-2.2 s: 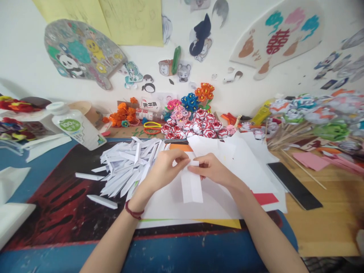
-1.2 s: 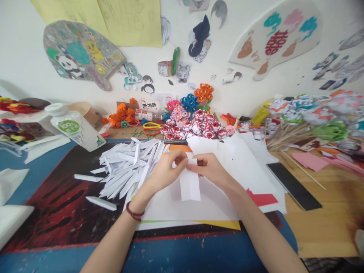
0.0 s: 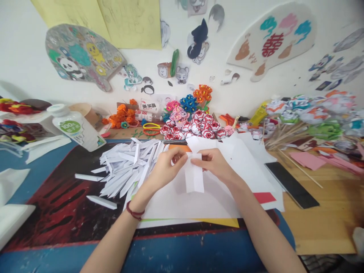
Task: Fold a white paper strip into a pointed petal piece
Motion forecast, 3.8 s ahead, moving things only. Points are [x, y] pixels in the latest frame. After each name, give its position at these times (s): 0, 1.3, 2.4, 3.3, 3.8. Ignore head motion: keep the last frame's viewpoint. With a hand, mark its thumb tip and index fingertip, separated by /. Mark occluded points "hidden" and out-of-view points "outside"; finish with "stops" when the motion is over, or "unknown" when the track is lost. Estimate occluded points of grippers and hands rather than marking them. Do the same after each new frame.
white paper strip: [194, 173] [196, 169] [196, 147] [194, 143] [190, 145]
left hand: [186, 156]/[186, 160] [184, 160]/[186, 163] [185, 151]/[180, 152] [184, 162]/[192, 149] [185, 160]/[187, 161]
right hand: [192, 160]/[195, 164] [195, 155]/[195, 159] [194, 158]/[191, 161] [196, 153]/[200, 161] [194, 156]/[197, 162]

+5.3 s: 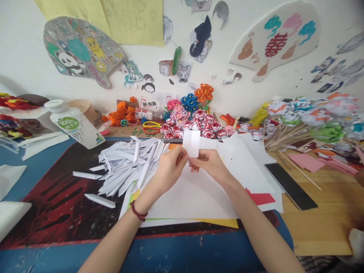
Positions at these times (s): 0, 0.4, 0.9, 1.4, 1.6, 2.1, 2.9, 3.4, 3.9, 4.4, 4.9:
white paper strip: [191, 145] [192, 143] [194, 142] [195, 142] [195, 142] [196, 142] [197, 141] [195, 142] [197, 141] stops
left hand: [186, 157]/[187, 158] [189, 155]/[184, 151] [191, 155]/[186, 160] [190, 154]/[186, 161] [191, 155]/[188, 162] [189, 154]/[188, 159] [187, 152]/[189, 158] [186, 152]/[187, 158] [185, 151]/[187, 160] [186, 152]/[187, 161] [184, 150]/[186, 158]

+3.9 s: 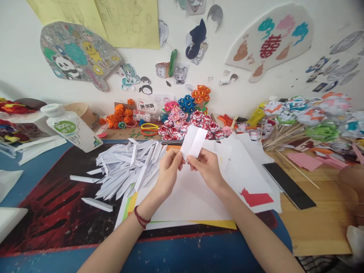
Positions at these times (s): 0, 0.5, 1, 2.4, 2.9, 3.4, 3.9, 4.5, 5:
white paper strip: [193, 143] [194, 144] [195, 143] [194, 143] [194, 144] [196, 142] [198, 142] [201, 141] [196, 141]
left hand: [182, 153]/[184, 161] [183, 153]/[184, 163] [181, 152]/[183, 160] [183, 157]/[182, 162] [183, 156]/[182, 163] [185, 158]/[184, 164] [189, 159]/[187, 165] [193, 162]/[190, 162] [191, 158]/[188, 163]

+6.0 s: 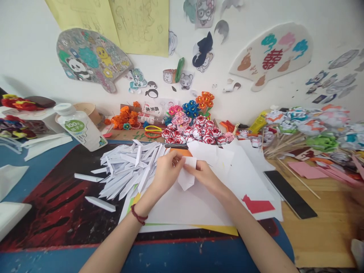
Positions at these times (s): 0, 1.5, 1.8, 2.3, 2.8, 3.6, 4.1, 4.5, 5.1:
white paper strip: [187, 173] [197, 161] [198, 160] [198, 160] [198, 162] stops
left hand: [183, 160]/[185, 161] [189, 156]/[187, 161] [191, 158]/[188, 161] stops
right hand: [184, 166]/[183, 169] [193, 159]/[193, 168] [194, 159]/[192, 163] [194, 158]/[194, 164] [194, 158]/[199, 169] [194, 161]/[197, 169] [196, 160]/[198, 170] [196, 157]/[203, 170] [195, 161]/[196, 168]

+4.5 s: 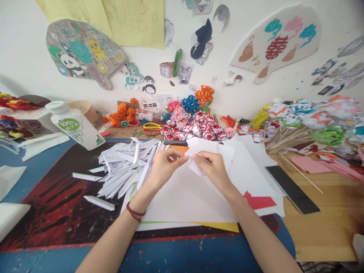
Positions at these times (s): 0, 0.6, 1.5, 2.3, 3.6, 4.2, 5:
white paper strip: [198, 162] [198, 162] [199, 164] [198, 165] [199, 174] [200, 176] [197, 178]
left hand: [189, 157]/[185, 160] [188, 157]/[185, 160] [188, 157]/[188, 162] [188, 159]/[188, 162] [191, 159]/[191, 165] stops
right hand: [195, 155]/[202, 167] [193, 158]/[195, 165] [193, 160]/[196, 167] [193, 161]/[197, 168] [191, 163]/[193, 167] stops

